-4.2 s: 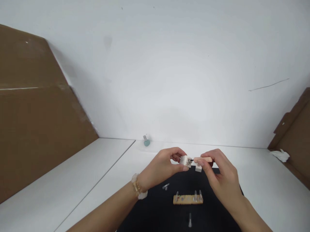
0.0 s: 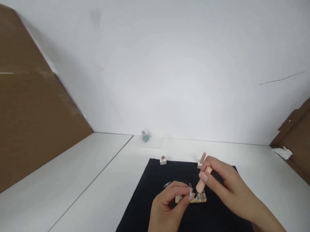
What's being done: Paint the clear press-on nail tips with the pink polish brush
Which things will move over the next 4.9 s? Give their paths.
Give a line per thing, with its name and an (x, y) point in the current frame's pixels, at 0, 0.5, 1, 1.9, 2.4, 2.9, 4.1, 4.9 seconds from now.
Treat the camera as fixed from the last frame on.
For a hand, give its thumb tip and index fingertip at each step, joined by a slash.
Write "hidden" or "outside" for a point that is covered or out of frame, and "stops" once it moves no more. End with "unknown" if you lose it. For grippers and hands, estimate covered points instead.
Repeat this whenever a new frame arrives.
pink polish brush: (203, 181) (199, 181) (200, 187) (203, 180) (204, 176) (205, 175) (200, 187) (202, 189)
clear nail tip on peg: (191, 190) (190, 194) (195, 197) (197, 201) (198, 203) (199, 204) (195, 199) (197, 200)
left hand: (189, 193)/(192, 198) (191, 197)/(195, 201) (192, 200)/(198, 204) (194, 202)/(200, 208) (196, 205)/(200, 209) (202, 207)/(198, 208) (200, 203)/(194, 207) (196, 201)/(198, 208)
right hand: (200, 170)/(204, 184) (196, 174)/(200, 184) (196, 177)/(204, 189) (197, 173)/(206, 185) (199, 169)/(206, 182) (200, 167)/(206, 179) (195, 181)/(203, 188) (196, 182)/(204, 189)

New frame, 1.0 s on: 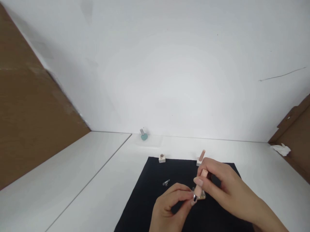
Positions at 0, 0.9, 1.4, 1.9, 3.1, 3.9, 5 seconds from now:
pink polish brush: (200, 185) (202, 178) (204, 174) (205, 173) (200, 185) (201, 186) (202, 183)
clear nail tip on peg: (194, 196) (196, 200) (198, 201) (198, 203) (194, 197) (197, 198) (203, 206)
left hand: (192, 198)/(198, 202) (193, 199)/(199, 206) (196, 202)/(200, 206) (202, 205)/(198, 206) (200, 201)/(194, 205) (196, 199)/(198, 205) (201, 209)/(205, 213)
right hand: (195, 175)/(203, 187) (197, 171)/(206, 183) (199, 167)/(206, 179) (200, 164)/(205, 177) (194, 179)/(203, 186) (195, 179)/(204, 187) (196, 177)/(206, 185)

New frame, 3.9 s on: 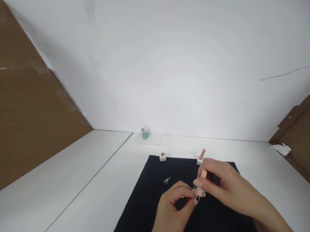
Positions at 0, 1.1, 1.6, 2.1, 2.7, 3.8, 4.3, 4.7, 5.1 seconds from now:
pink polish brush: (201, 184) (202, 181) (206, 172) (221, 160) (230, 160) (229, 159) (229, 159) (228, 160) (222, 160)
clear nail tip on peg: (196, 195) (202, 203) (202, 206) (196, 209) (193, 190) stops
left hand: (195, 196)/(197, 203) (201, 206)/(204, 210) (203, 212)/(204, 213) (197, 208)/(194, 216) (188, 193)/(190, 192) (162, 202)/(163, 203) (169, 195)/(173, 197) (171, 181)/(170, 181) (165, 182)/(166, 185)
right hand: (195, 177)/(204, 185) (196, 175)/(206, 183) (201, 165)/(209, 176) (218, 152)/(220, 165) (226, 153)/(228, 167) (227, 152)/(227, 164) (227, 152)/(227, 162) (226, 152)/(227, 163) (218, 153)/(220, 164)

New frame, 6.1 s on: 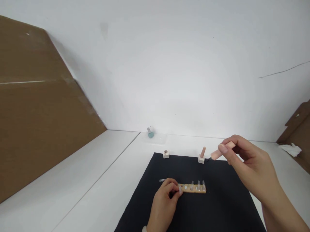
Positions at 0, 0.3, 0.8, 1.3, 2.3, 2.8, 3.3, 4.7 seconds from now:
pink polish brush: (221, 151) (224, 150) (222, 151) (219, 151) (167, 146) (165, 148) (164, 152) (167, 154)
clear nail tip on peg: (162, 180) (162, 180) (162, 180) (164, 180) (155, 155) (158, 159) (158, 158) (166, 164)
clear nail tip on peg: (180, 188) (167, 200) (153, 198) stops
left hand: (181, 189)/(180, 197) (166, 201)/(166, 205) (150, 200)/(153, 187) (163, 184)/(165, 182) (159, 154)/(156, 158) (162, 158)/(159, 160) (162, 159)/(159, 160) (166, 165)/(168, 167)
right hand: (219, 144)/(221, 154) (222, 142)/(223, 154) (220, 146)/(221, 153) (217, 145)/(218, 155) (163, 145)/(165, 143) (162, 148)/(164, 145) (161, 151)/(163, 147) (164, 156)/(166, 151)

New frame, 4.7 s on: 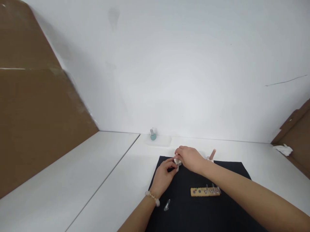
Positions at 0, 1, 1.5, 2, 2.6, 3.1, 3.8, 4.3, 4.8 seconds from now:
pink polish brush: (177, 157) (184, 157) (192, 161) (181, 158) (200, 154) (228, 165) (232, 185) (231, 183) (250, 163)
white square polish bottle: (177, 162) (180, 162) (184, 164) (180, 165) (180, 164) (174, 162) stops
clear nail tip on peg: (206, 189) (206, 189) (206, 189) (206, 189) (206, 189) (206, 189) (208, 188) (208, 184) (213, 182)
clear nail tip on peg: (177, 167) (180, 169) (183, 171) (177, 169) (182, 171) (172, 166) (198, 200) (197, 193) (209, 190)
wooden nail tip stand: (205, 191) (205, 191) (205, 191) (205, 191) (205, 191) (205, 191) (207, 190) (207, 186) (211, 185)
left hand: (177, 168)/(178, 170) (179, 169)/(182, 171) (181, 171)/(184, 174) (176, 169)/(178, 171) (179, 174)/(182, 174) (172, 167)/(168, 169) (204, 199)/(196, 205) (204, 193)/(195, 196) (215, 194)/(209, 196)
right hand: (174, 159)/(174, 154) (182, 159)/(183, 155) (191, 161)/(193, 160) (178, 158)/(179, 154) (201, 149)/(200, 154) (231, 161)/(226, 167) (234, 181)/(224, 182) (231, 179)/(224, 180) (257, 159)/(247, 160)

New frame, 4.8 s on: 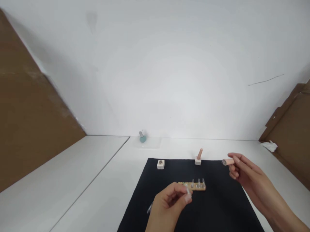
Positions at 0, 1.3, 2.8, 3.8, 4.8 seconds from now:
pink polish brush: (229, 162) (194, 163) (197, 159) (198, 157) (197, 160)
clear nail tip on peg: (188, 191) (186, 173) (190, 177) stops
left hand: (193, 194)/(188, 197) (188, 174)/(186, 178) (192, 180)/(191, 182) (194, 176)/(192, 180) (191, 179)/(191, 183)
right hand: (234, 157)/(228, 158) (193, 155)/(194, 161) (197, 152)/(195, 158) (198, 150)/(197, 156) (195, 154)/(195, 159)

